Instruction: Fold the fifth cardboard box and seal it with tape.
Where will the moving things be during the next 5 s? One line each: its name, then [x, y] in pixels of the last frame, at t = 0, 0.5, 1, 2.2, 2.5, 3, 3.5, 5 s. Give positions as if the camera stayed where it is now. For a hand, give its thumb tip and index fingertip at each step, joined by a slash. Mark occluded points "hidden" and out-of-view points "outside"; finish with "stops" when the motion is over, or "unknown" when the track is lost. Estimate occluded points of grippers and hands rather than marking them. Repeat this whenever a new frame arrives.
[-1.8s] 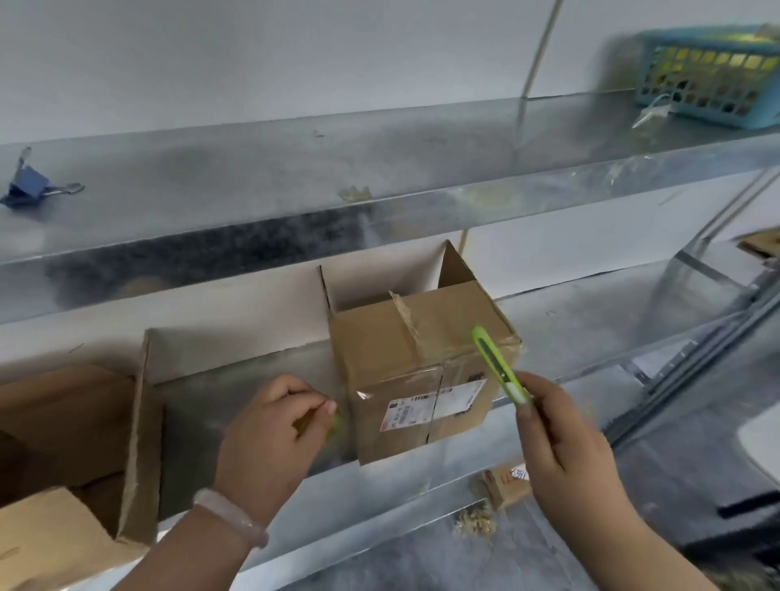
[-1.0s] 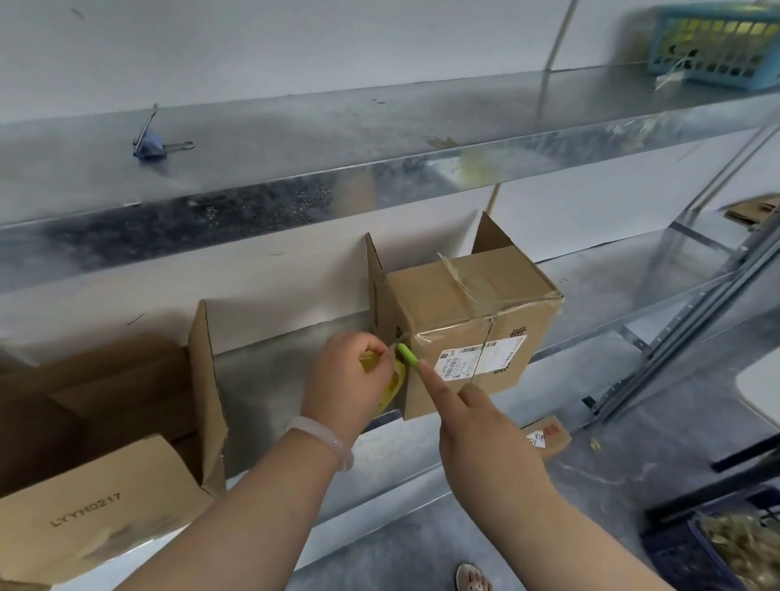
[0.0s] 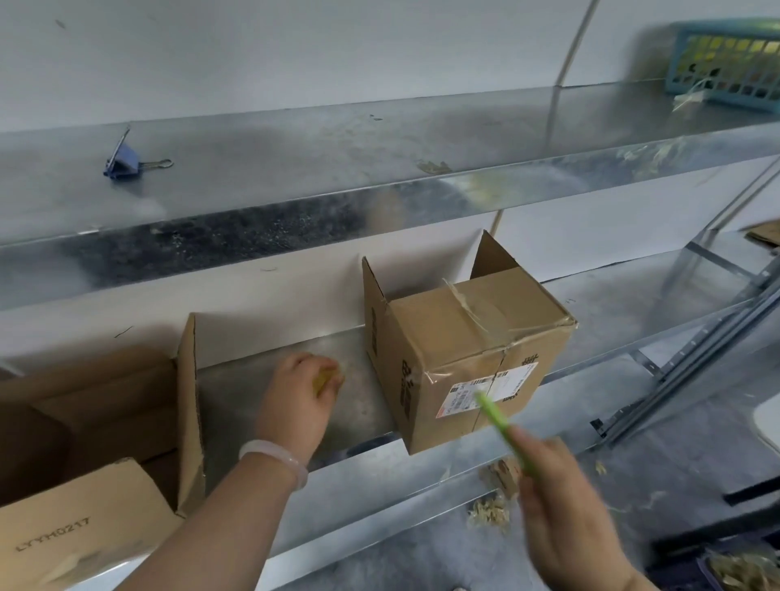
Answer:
cardboard box with white shipping label: [463, 344] [463, 344] [463, 344] [486, 334] [506, 325] [496, 322] [492, 325] [491, 319]
yellow tape roll: [321, 383] [300, 402] [407, 377] stops
green utility knife: [502, 426] [571, 351] [602, 349] stops
left hand: [338, 373]/[336, 366] [326, 420]/[330, 405] [417, 357]/[386, 329] [418, 357]/[402, 327] [498, 342]/[484, 310] [495, 329]/[489, 317] [481, 294]/[466, 278] [476, 337]/[471, 325]
right hand: [518, 467]/[503, 419] [575, 357]/[573, 350] [600, 297]/[577, 274] [577, 311]/[547, 292] [534, 336]/[517, 304] [521, 342]/[502, 327] [521, 344]/[502, 329] [521, 327]/[509, 317]

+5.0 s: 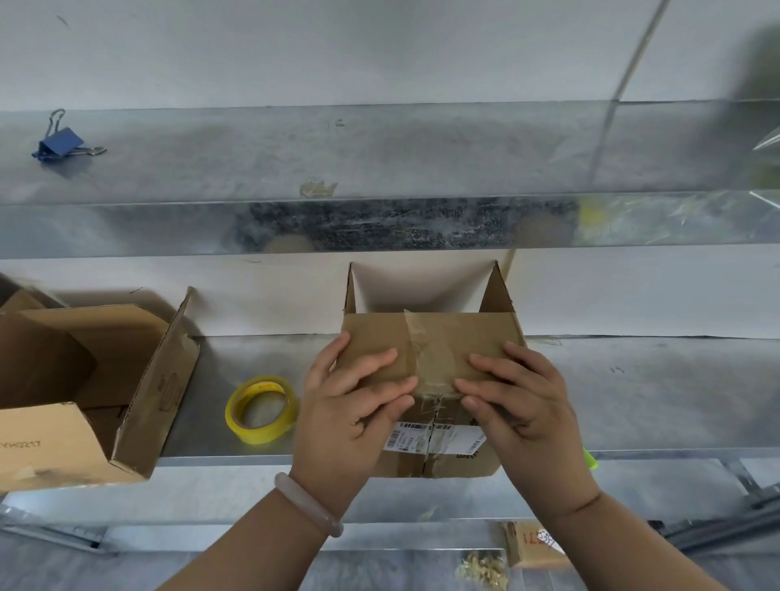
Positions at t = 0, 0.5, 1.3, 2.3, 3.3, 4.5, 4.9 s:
cardboard box with white shipping label: [433, 373] [431, 375] [436, 378] [412, 405] [433, 414] [415, 401] [432, 407]
left hand: [405, 389]/[409, 372] [433, 386]/[405, 374] [346, 383]/[321, 338] [323, 314]/[313, 307] [345, 322]/[345, 310] [330, 347]/[322, 327] [333, 318]/[326, 292]
right hand: [468, 392]/[460, 376] [445, 389]/[458, 355] [526, 385]/[545, 339] [535, 350]/[512, 332] [500, 306]/[499, 313] [461, 332]/[460, 283] [480, 351]/[486, 306]

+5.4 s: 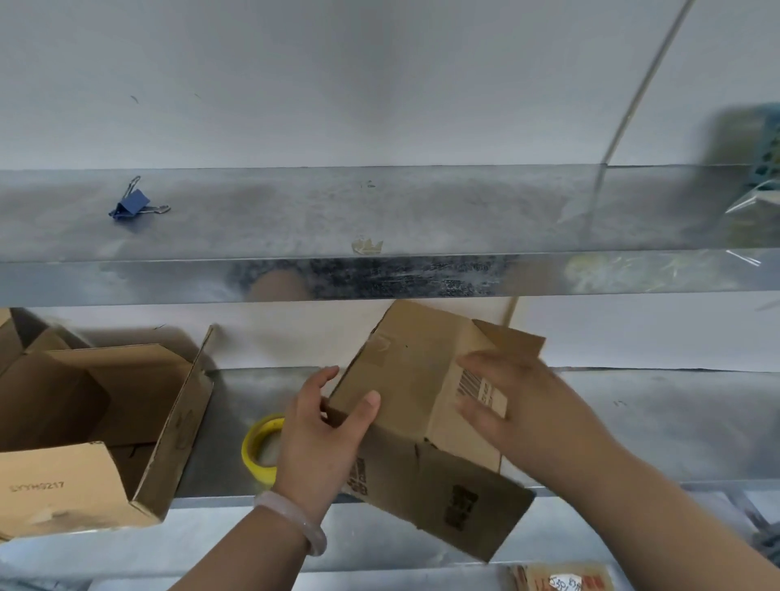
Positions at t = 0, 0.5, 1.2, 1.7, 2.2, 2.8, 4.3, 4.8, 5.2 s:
cardboard box with white shipping label: [429, 424] [436, 422] [430, 427] [436, 406] [426, 409] [444, 413] stops
yellow tape roll: [271, 448] [271, 448] [271, 448] [271, 448] [260, 447] [122, 487] [283, 471] [338, 445] [366, 437]
left hand: [372, 393]/[341, 366] [371, 333]/[357, 304] [351, 405]/[340, 368] [334, 433]/[330, 398] [282, 455]/[288, 440] [305, 409]/[304, 382] [296, 415]/[272, 426] [321, 420]/[294, 431] [339, 421]/[311, 434]
right hand: [449, 391]/[449, 341] [471, 467]/[443, 424] [520, 446]/[544, 381] [507, 413]/[502, 381] [467, 434]/[467, 376] [331, 401]/[330, 383] [655, 433]/[645, 425] [592, 416]/[593, 422] [535, 440]/[533, 436]

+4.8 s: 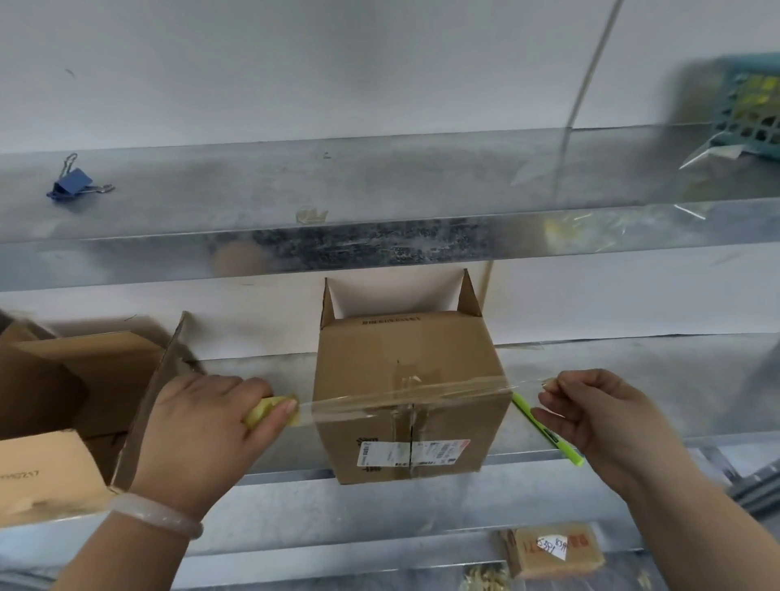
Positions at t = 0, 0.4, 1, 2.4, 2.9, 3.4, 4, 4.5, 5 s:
yellow tape roll: [268, 412] [289, 413] [292, 409] [235, 428] [233, 424] [248, 420] [277, 420] [255, 433] [229, 439]
green utility knife: [547, 430] [547, 430] [547, 430] [547, 430] [547, 430] [547, 430] [543, 428] [539, 422] [249, 461]
left hand: [287, 396]/[263, 409] [305, 397]/[282, 412] [309, 392]/[287, 408] [261, 413]/[280, 383] [277, 428]/[282, 386] [288, 426]/[294, 410] [305, 417]/[309, 427] [289, 427]/[295, 428] [285, 429]/[278, 429]
right hand: [557, 381]/[557, 386] [504, 407]/[502, 403] [501, 359]/[498, 344] [357, 403]/[349, 374] [359, 402]/[350, 374] [356, 403]/[348, 373] [544, 442]/[552, 427] [547, 448]/[543, 448] [280, 508]/[259, 436]

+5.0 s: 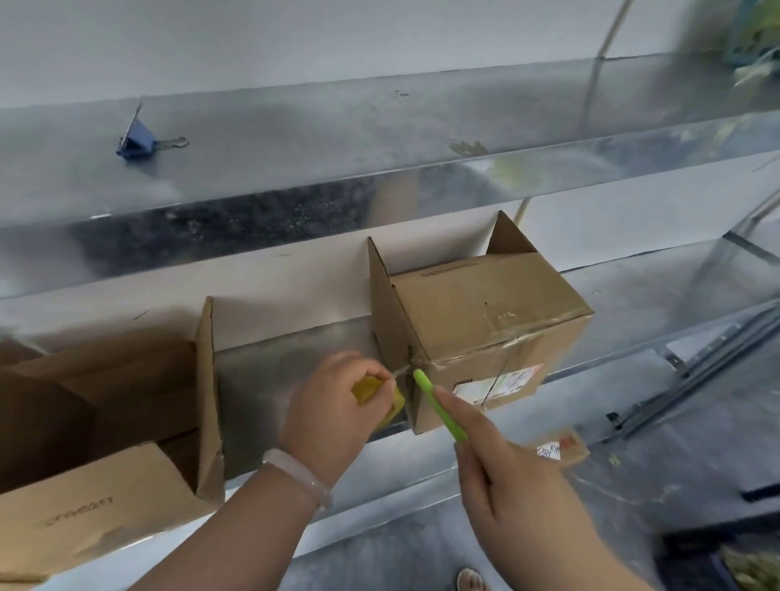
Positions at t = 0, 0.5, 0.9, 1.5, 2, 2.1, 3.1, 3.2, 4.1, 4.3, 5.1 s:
yellow tape roll: [378, 398] [376, 384] [381, 387] [381, 388] [384, 399] [385, 403] [373, 411] [372, 411] [372, 406] [364, 397] [314, 384]
green utility knife: [440, 406] [425, 390] [415, 373] [421, 386] [415, 381] [413, 379] [441, 436] [437, 429] [427, 397] [421, 400] [591, 346]
left hand: [396, 384]/[393, 385] [396, 370]/[395, 373] [396, 371]/[397, 372] [396, 371]/[396, 368] [397, 370]/[397, 371] [399, 371]/[399, 375] [393, 369]/[393, 375] [392, 371]/[394, 376] [393, 369]/[393, 376] [377, 361]/[378, 364] [338, 404]/[345, 372]
right hand: [453, 447]/[448, 379] [455, 520]/[421, 399] [445, 474]/[420, 378] [448, 445]/[431, 370] [450, 503]/[420, 399] [447, 479]/[420, 388] [455, 433]/[426, 428] [454, 437]/[429, 430] [446, 439]/[450, 376] [436, 454]/[425, 381] [609, 357]/[603, 351]

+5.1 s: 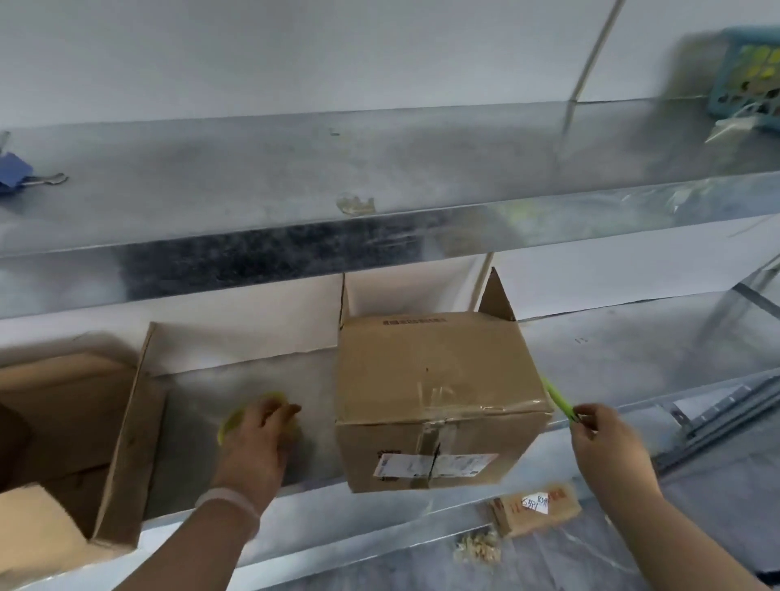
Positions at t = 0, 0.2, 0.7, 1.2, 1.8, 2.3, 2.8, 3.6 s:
cardboard box with white shipping label: [439, 392] [439, 392] [439, 392] [431, 387] [438, 380] [435, 381] [432, 379] [436, 371]
yellow tape roll: [253, 423] [263, 429] [271, 437] stops
green utility knife: [563, 405] [550, 404] hidden hidden [593, 441] [593, 441] [593, 441] hidden
left hand: [280, 445]/[293, 410] [283, 465]/[302, 427] [443, 403]/[430, 366] [394, 405]/[381, 357] [447, 402]/[350, 338] [378, 394]/[342, 351] [404, 381]/[336, 340] [362, 414]/[362, 378]
right hand: [578, 422]/[573, 413] [565, 407]/[553, 399] [487, 398]/[476, 363] [501, 403]/[496, 357] [467, 380]/[529, 340] [513, 374]/[529, 340] [500, 369]/[522, 339] [524, 396]/[507, 383]

